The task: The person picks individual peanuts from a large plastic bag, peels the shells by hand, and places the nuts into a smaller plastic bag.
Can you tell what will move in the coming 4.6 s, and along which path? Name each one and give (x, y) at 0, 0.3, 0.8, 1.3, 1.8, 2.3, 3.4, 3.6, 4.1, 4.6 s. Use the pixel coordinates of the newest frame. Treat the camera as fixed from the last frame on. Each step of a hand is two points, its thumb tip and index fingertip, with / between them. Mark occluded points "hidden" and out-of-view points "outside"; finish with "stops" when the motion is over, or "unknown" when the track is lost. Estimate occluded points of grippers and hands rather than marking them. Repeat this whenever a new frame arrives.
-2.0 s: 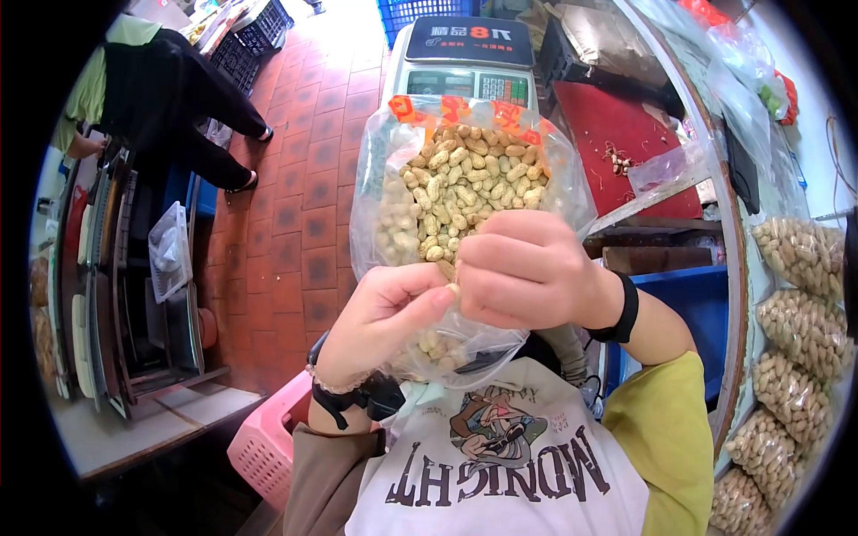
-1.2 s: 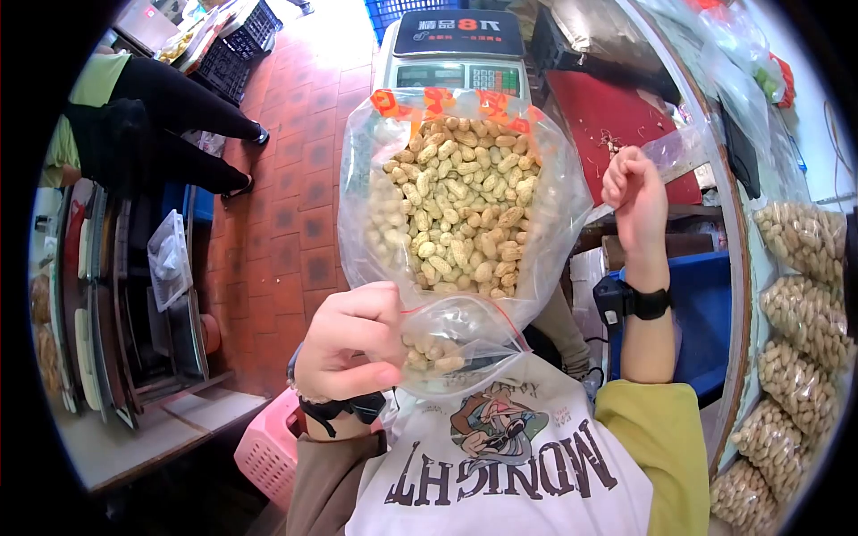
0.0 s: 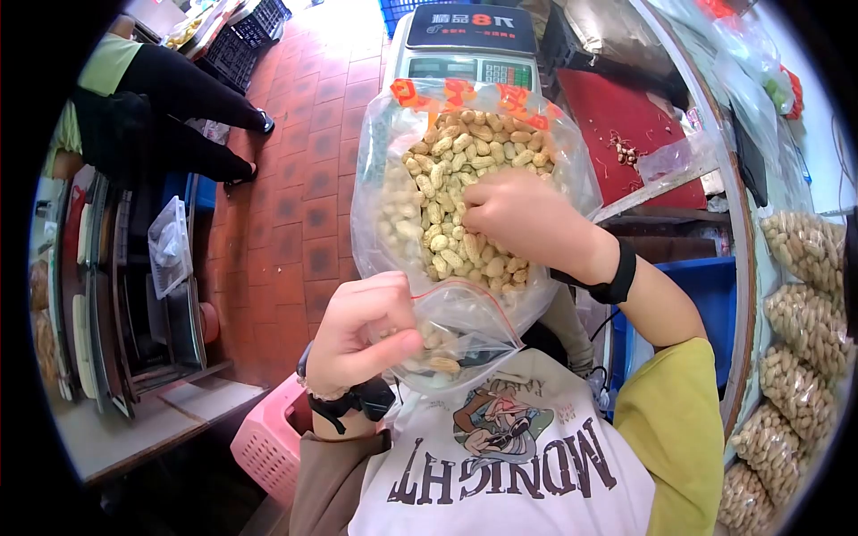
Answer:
peanut in shell: hidden hidden (440, 236) (437, 251) (447, 252) (457, 253) (460, 275) (466, 291) hidden hidden
left hand: (423, 338)/(402, 337) (410, 279)/(402, 295) (447, 256)/(453, 222) (445, 259)/(437, 261) (457, 259)/(441, 269) (461, 259)/(461, 261) (454, 281)/(458, 264) (460, 298)/(465, 281) (454, 295)/(457, 281) (398, 328)/(390, 322)
right hand: (488, 221)/(486, 219) (488, 199)/(488, 196) (474, 214)/(472, 202) (470, 227)/(474, 217) (473, 245)/(468, 233) (473, 250)/(491, 256) (494, 254)/(494, 253) (501, 234)/(502, 231) (476, 301)/(475, 278) (512, 196)/(501, 178)

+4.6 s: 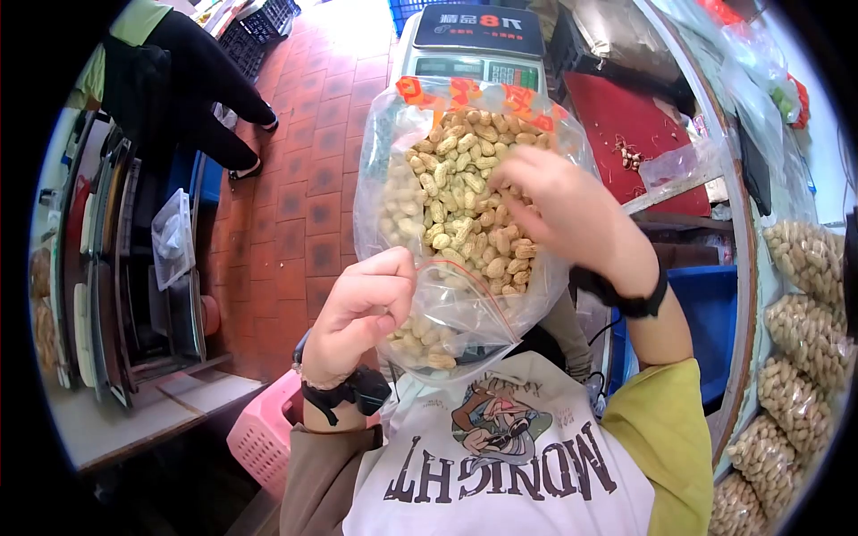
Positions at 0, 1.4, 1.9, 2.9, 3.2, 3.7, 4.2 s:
small clear zip bag: (448, 324) (459, 339) (454, 346) (459, 340) (460, 333) (455, 335) (482, 366)
peanut in shell: hidden (455, 272) (463, 281) (466, 325) hidden hidden hidden
left hand: (393, 326)/(387, 320) (456, 274)/(452, 278) (462, 283)/(452, 284) (462, 334)/(454, 303) (445, 316)/(426, 322) (412, 330)/(382, 329) (429, 420)/(430, 411)
right hand: (513, 198)/(502, 179) (495, 268)/(487, 254) (488, 293)/(492, 285) (512, 230)/(522, 225) (537, 205)/(528, 190) (496, 268)/(457, 225) (486, 297)/(456, 261)

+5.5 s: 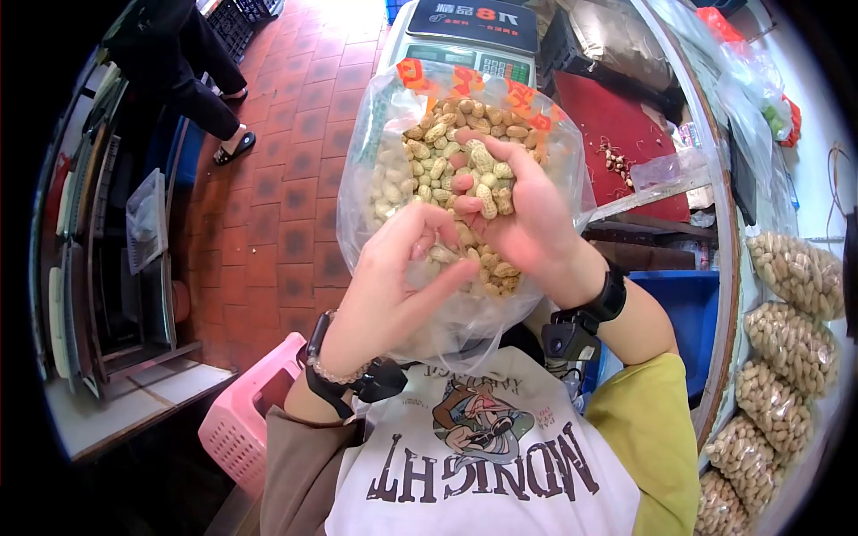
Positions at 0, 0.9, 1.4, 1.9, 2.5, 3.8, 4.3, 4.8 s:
small clear zip bag: (459, 324) (453, 310) (448, 306) (448, 308) (446, 309) (449, 309) (450, 307) (439, 303)
peanut in shell: hidden hidden hidden (483, 187) (521, 207) (542, 290) (614, 196) hidden
left hand: (464, 263)/(445, 242) (450, 227)/(444, 223) (433, 209)/(428, 210) (433, 212)/(428, 213) (418, 218)/(412, 217) (427, 222)/(422, 222) (428, 218)/(425, 217) (420, 216)/(415, 216)
right hand: (490, 136)/(455, 132) (509, 157)/(483, 148) (497, 189)/(480, 148) (508, 165)/(465, 155) (536, 196)/(482, 151) (529, 330)/(537, 253) (596, 209)/(616, 175) (574, 167)/(574, 165)

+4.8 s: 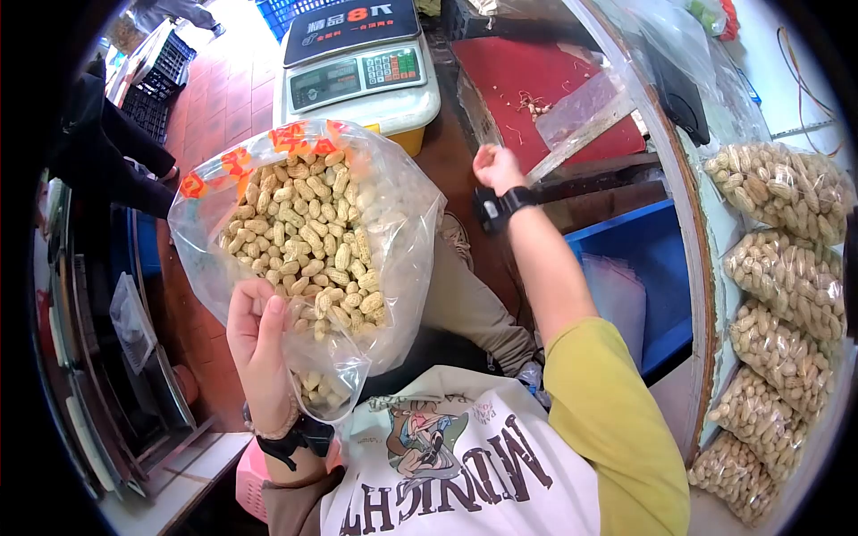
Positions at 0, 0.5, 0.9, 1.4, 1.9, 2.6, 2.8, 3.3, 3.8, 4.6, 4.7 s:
small clear zip bag: (324, 364) (334, 364) (335, 384) (311, 383) (311, 406) (320, 411) (328, 413) (327, 405) (334, 404) (328, 394) (328, 395)
left hand: (279, 290)/(274, 292) (298, 284)/(296, 278) (306, 297)/(305, 290) (272, 381)/(279, 379) (278, 445)/(274, 441) (299, 464)/(293, 464) (308, 448)/(306, 459) (307, 435)/(307, 439) (315, 435)/(316, 431) (310, 424)/(304, 422) (308, 424)/(305, 423)
right hand: (493, 137)/(491, 134) (470, 137)/(463, 124) (326, 302)/(310, 282) (527, 92)/(523, 92) (377, 417)/(349, 384) (350, 338)/(308, 307) (328, 296)/(295, 221) (330, 313)/(301, 282) (343, 311)/(314, 305) (304, 197)/(288, 218) (308, 191)/(291, 212)

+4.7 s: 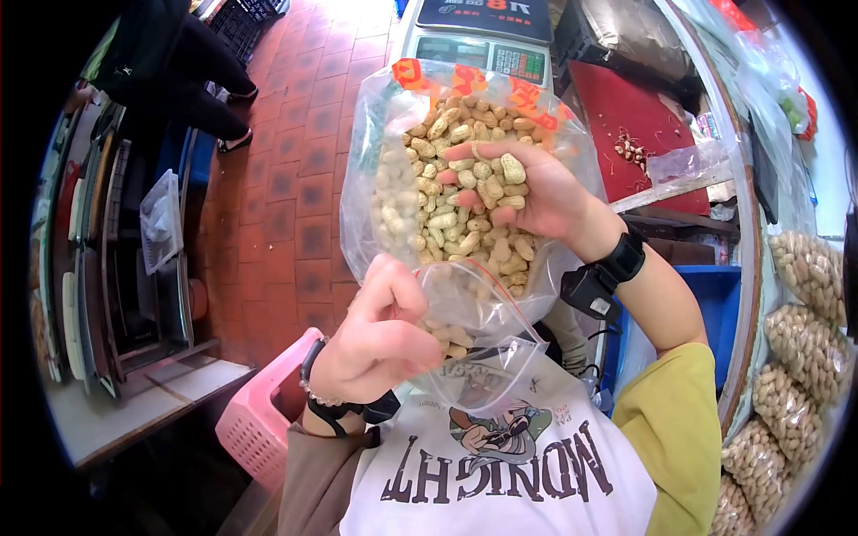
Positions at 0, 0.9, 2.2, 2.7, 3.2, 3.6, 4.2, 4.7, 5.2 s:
small clear zip bag: (475, 335) (471, 333) (454, 344) (457, 355) (463, 350) (449, 336) (446, 346) (448, 353) (451, 359)
peanut in shell: hidden hidden hidden hidden hidden hidden (446, 280) (451, 275) (463, 270)
left hand: (433, 364)/(434, 361) (432, 353)/(431, 349) (388, 364)/(389, 372) (399, 383)/(395, 381) (407, 363)/(406, 357) (414, 280)/(410, 271) (438, 279)/(454, 261) (444, 271)/(460, 268) (461, 280)/(474, 263)
right hand: (484, 139)/(446, 152) (497, 147)/(457, 171) (501, 175)/(473, 146) (464, 216)/(462, 203) (454, 220)/(461, 215) (456, 241)/(462, 228) (459, 246)/(451, 236) (477, 252)/(464, 244) (487, 255)/(507, 262)

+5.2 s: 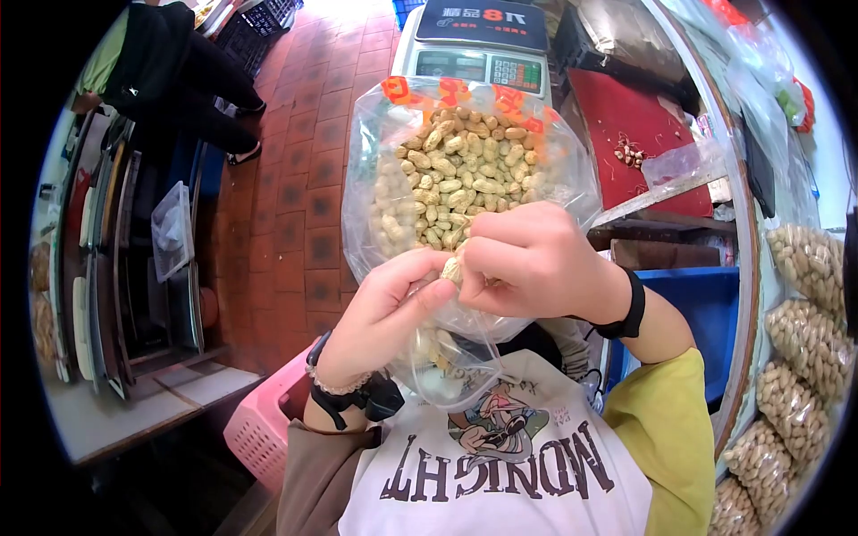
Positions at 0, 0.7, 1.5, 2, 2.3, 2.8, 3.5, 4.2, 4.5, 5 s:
small clear zip bag: (442, 355) (445, 349) (441, 352) (419, 345) (414, 336) (428, 351) (436, 354) (434, 353) (449, 350) (456, 345)
handful of peanuts: hidden hidden hidden hidden hidden hidden hidden hidden (501, 242) (505, 196)
left hand: (451, 280)/(464, 265) (439, 266)/(474, 278) (437, 267)/(458, 288) (373, 319)/(392, 327) (325, 334)/(358, 335) (373, 386)/(372, 391) (381, 388)/(387, 386) (379, 383)/(387, 381) (404, 386)/(407, 386) (419, 374)/(420, 372)
right hand: (474, 257)/(491, 262) (600, 184)/(595, 190) (614, 158)/(607, 141) (464, 352)/(445, 330) (486, 385)/(467, 369) (519, 316)/(492, 315) (479, 302)/(449, 266) (471, 312)/(445, 296) (460, 217)/(453, 220) (501, 146)/(456, 158)

